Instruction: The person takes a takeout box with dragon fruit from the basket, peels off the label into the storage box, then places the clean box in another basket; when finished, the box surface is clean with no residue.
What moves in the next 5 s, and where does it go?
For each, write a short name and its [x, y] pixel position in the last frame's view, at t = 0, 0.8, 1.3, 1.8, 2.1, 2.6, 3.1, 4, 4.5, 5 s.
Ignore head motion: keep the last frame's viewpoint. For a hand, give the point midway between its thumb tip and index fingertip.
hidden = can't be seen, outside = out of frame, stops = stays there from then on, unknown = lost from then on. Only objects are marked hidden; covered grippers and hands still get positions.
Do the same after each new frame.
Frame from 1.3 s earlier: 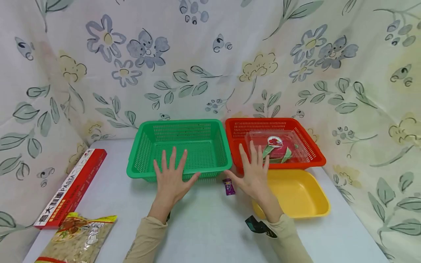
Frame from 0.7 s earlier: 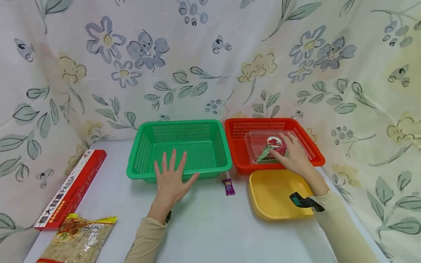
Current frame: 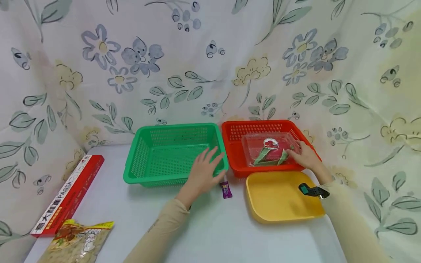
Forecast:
clear plastic takeout box with dragon fruit: [270, 151] [267, 147] [273, 140] [282, 149] [272, 166] [245, 188] [218, 204] [203, 219] stops
round red and white sticker label: [271, 145] [262, 141] [272, 131] [284, 138] [274, 154] [244, 176] [217, 192] [202, 210] stops
left hand: [223, 162] [236, 164] [233, 164] [232, 164] [226, 162] [194, 176] [181, 191] [169, 211] [167, 207] [180, 210]
right hand: [291, 147] [287, 142] [299, 135] [316, 147] [307, 163] [282, 185] [253, 199] [235, 215] [233, 211] [232, 207]

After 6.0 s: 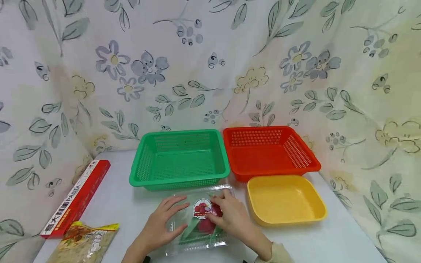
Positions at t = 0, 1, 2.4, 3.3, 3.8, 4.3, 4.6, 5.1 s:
right hand: [208, 211] [211, 206] [206, 209] [203, 208] [206, 203] stops

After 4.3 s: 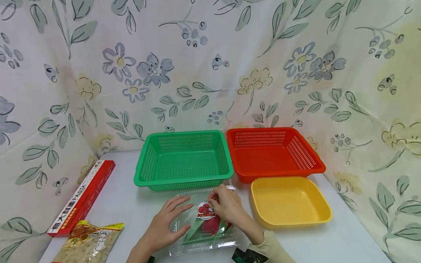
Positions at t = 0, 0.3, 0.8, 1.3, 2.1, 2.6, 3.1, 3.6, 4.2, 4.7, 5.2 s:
round red and white sticker label: [206, 210] [206, 211] [207, 212] [207, 211] [209, 212] [215, 203] [224, 199] [241, 189] [263, 184] [274, 193] [277, 199]
right hand: [209, 204] [210, 204] [210, 204] [210, 204] [212, 204] [218, 197] [229, 192] [246, 185] [268, 180] [279, 188] [281, 195]

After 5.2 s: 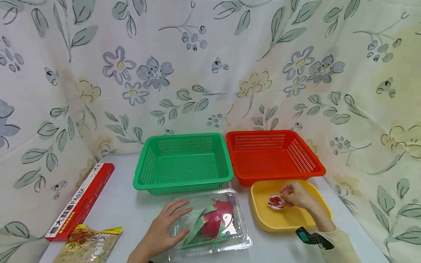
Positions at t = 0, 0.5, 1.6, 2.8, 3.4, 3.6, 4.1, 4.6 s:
left hand: [191, 221] [191, 221] [190, 221] [175, 197] [146, 176] stops
right hand: [281, 198] [281, 200] [276, 192] [231, 213] [233, 215] [234, 213] [235, 211] [234, 208]

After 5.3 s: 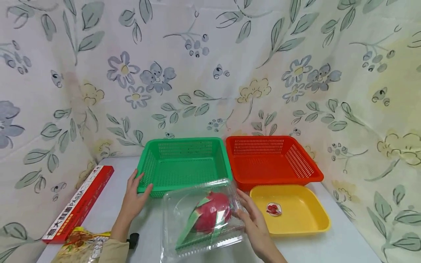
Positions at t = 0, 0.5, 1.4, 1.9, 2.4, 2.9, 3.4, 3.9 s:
clear plastic takeout box with dragon fruit: [203, 218] [200, 199] [196, 158] [190, 160] [183, 163] stops
right hand: [237, 200] [236, 183] [225, 148] [212, 146] [202, 148] [198, 155] [203, 160] [205, 158]

